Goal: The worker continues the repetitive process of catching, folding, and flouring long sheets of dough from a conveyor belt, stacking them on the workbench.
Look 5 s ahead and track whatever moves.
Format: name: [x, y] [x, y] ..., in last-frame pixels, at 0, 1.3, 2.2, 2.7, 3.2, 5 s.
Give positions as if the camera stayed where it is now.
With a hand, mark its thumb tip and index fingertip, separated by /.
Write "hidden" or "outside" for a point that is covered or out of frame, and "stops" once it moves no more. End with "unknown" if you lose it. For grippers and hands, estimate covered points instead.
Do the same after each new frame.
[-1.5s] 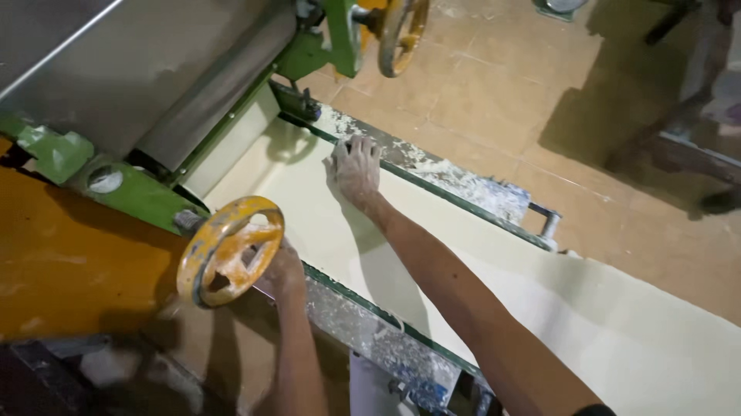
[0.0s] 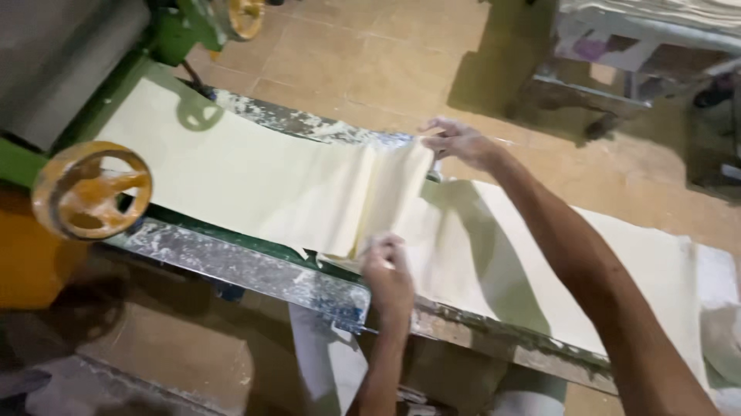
long pale dough sheet: [324, 202] [438, 232] [446, 232] [434, 239] [434, 239] [417, 228]
left hand: [398, 245]/[395, 238] outside outside/[671, 403] [629, 389]/[639, 347] [533, 270]/[541, 235] [473, 220]/[464, 190]
right hand: [423, 142]/[420, 135] [684, 247]/[679, 235] [661, 275]/[684, 249] outside/[739, 334] [551, 269]/[558, 248] [598, 271]/[629, 254]

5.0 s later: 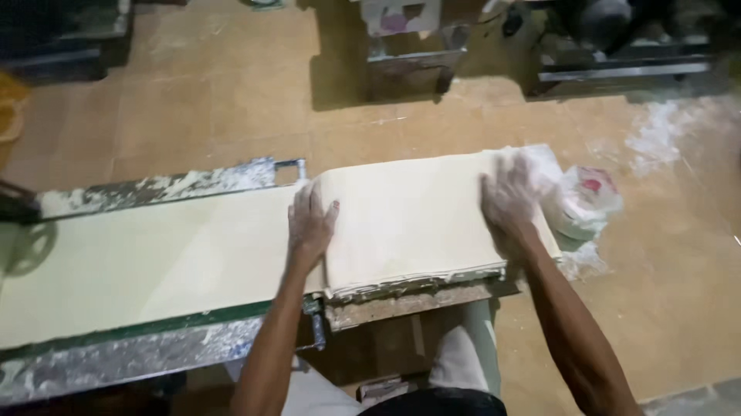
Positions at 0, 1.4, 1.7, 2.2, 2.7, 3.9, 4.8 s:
long pale dough sheet: [289, 243] [124, 260] [148, 254] [201, 235] [244, 236] [315, 238] [333, 238]
left hand: [344, 211]/[325, 189] [110, 296]/[89, 312] [292, 254]/[285, 239] [426, 252]/[444, 234] [489, 268]/[488, 244] [572, 289]/[564, 273] [555, 318]/[543, 280]
right hand: [450, 207]/[466, 182] [137, 197]/[142, 190] [282, 153]/[277, 150] [388, 136]/[384, 130] [432, 143]/[424, 130] [501, 151]/[498, 144] [495, 181]/[505, 158]

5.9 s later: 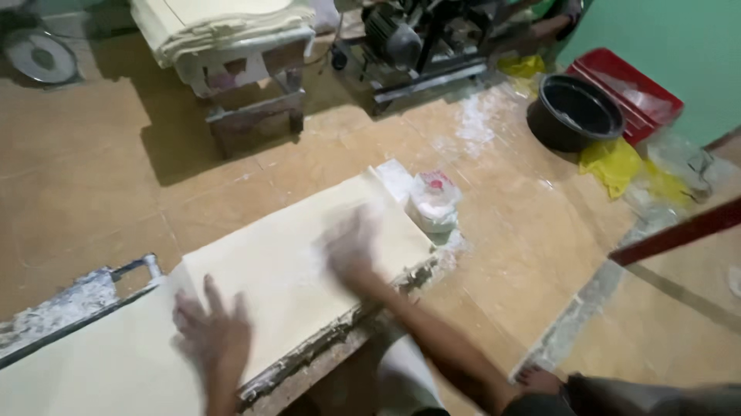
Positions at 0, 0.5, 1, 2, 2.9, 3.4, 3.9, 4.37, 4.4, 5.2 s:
long pale dough sheet: [220, 306] [220, 306] [176, 352] outside outside outside outside [83, 388] [87, 386] [166, 350]
left hand: [242, 296]/[218, 278] [253, 275]/[236, 256] [214, 286]/[184, 274] outside outside [242, 325]/[229, 322] [313, 312]/[310, 304] [375, 303]/[367, 286] [377, 301]/[370, 284] [438, 285]/[436, 272]
right hand: [323, 247]/[324, 239] [279, 257]/[273, 235] [330, 221]/[332, 201] outside outside [194, 217]/[186, 214] [229, 216]/[242, 216] [281, 206]/[288, 201] [284, 205]/[291, 201] [342, 192]/[347, 189]

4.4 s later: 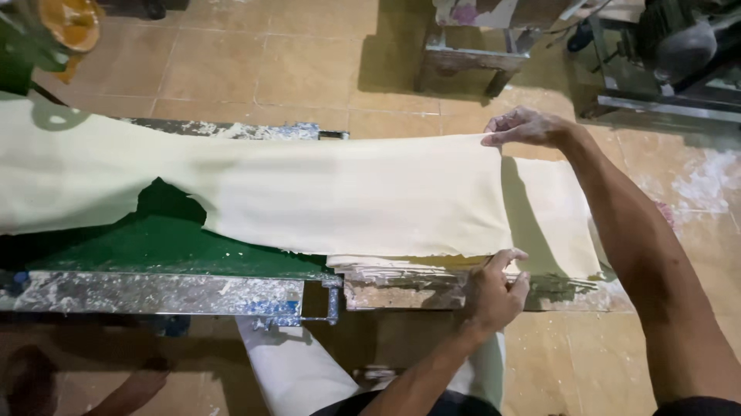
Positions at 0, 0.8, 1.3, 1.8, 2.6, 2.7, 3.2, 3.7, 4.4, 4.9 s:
long pale dough sheet: [289, 191] [337, 202] [356, 202] [370, 197] [340, 188] [341, 192] [345, 198] [280, 183] [227, 195] [132, 200]
left hand: [523, 277]/[526, 258] [587, 306]/[592, 294] [613, 317]/[611, 305] [626, 334]/[606, 331] [341, 247]/[351, 206] [342, 270]/[353, 237] [444, 222]/[440, 192] [285, 200]/[281, 174] [306, 218]/[274, 195] [262, 188]/[258, 181]
right hand: [483, 144]/[490, 144] [541, 162]/[547, 163] [561, 165]/[564, 167] [534, 184]/[535, 158] [535, 213]/[546, 188] [533, 215]/[544, 189] [495, 199]/[502, 171] [325, 201]/[329, 185] [296, 168]/[297, 169] [292, 199]/[299, 190]

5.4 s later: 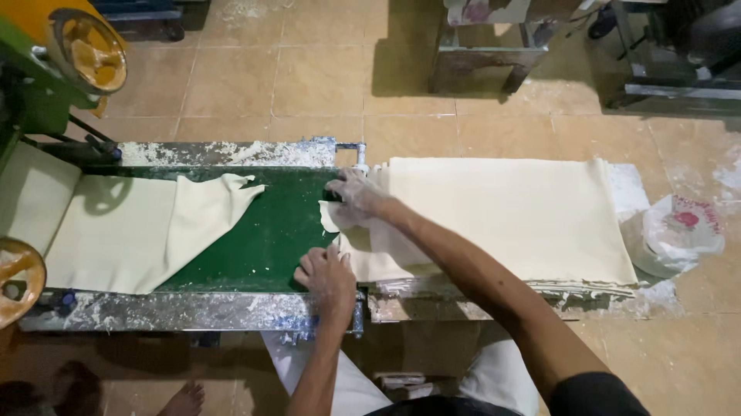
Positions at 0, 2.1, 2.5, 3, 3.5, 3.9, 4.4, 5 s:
long pale dough sheet: [145, 229] [145, 229] [145, 229] [120, 231] [139, 230] [255, 224] [339, 233] [366, 230]
left hand: [348, 258]/[334, 252] [488, 242]/[490, 217] [464, 230]/[452, 199] [204, 227]/[159, 229] [216, 277]/[233, 262] [324, 234]/[334, 219] [539, 251]/[540, 250] [594, 263]/[587, 270]
right hand: [340, 213]/[333, 190] [617, 221]/[619, 224] [466, 202]/[475, 187] [311, 213]/[317, 200] [219, 198]/[228, 194] [439, 175]/[438, 162] [494, 211]/[501, 186] [573, 190]/[574, 168]

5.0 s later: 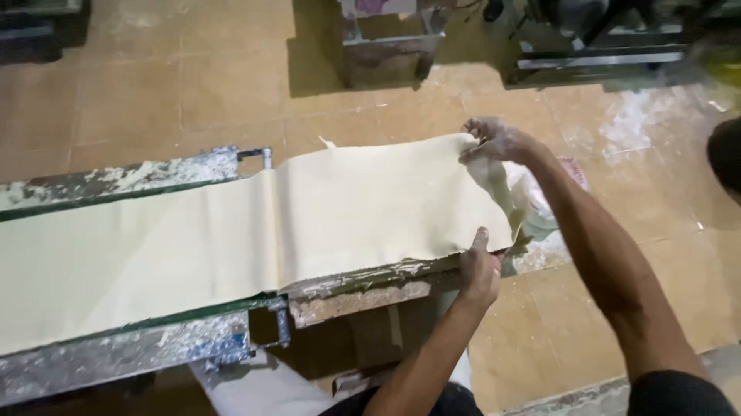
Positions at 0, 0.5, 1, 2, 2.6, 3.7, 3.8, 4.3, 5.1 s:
long pale dough sheet: [266, 231] [260, 232] [242, 237] [250, 234] [250, 234] [96, 252] [74, 238] [149, 245] [269, 230]
left hand: [486, 225]/[486, 232] [399, 290]/[404, 283] [219, 235]/[214, 236] [401, 267]/[398, 248] [344, 232]/[336, 200] [164, 307]/[136, 300] [161, 260]/[144, 263] [420, 214]/[395, 197] [540, 287]/[529, 269]
right hand: [458, 161]/[457, 141] [454, 191]/[468, 159] [425, 197]/[451, 166] [534, 190]/[531, 186] [378, 204]/[370, 178] [102, 191]/[109, 173] [123, 158]/[110, 143] [367, 89]/[354, 79] [474, 141]/[462, 133]

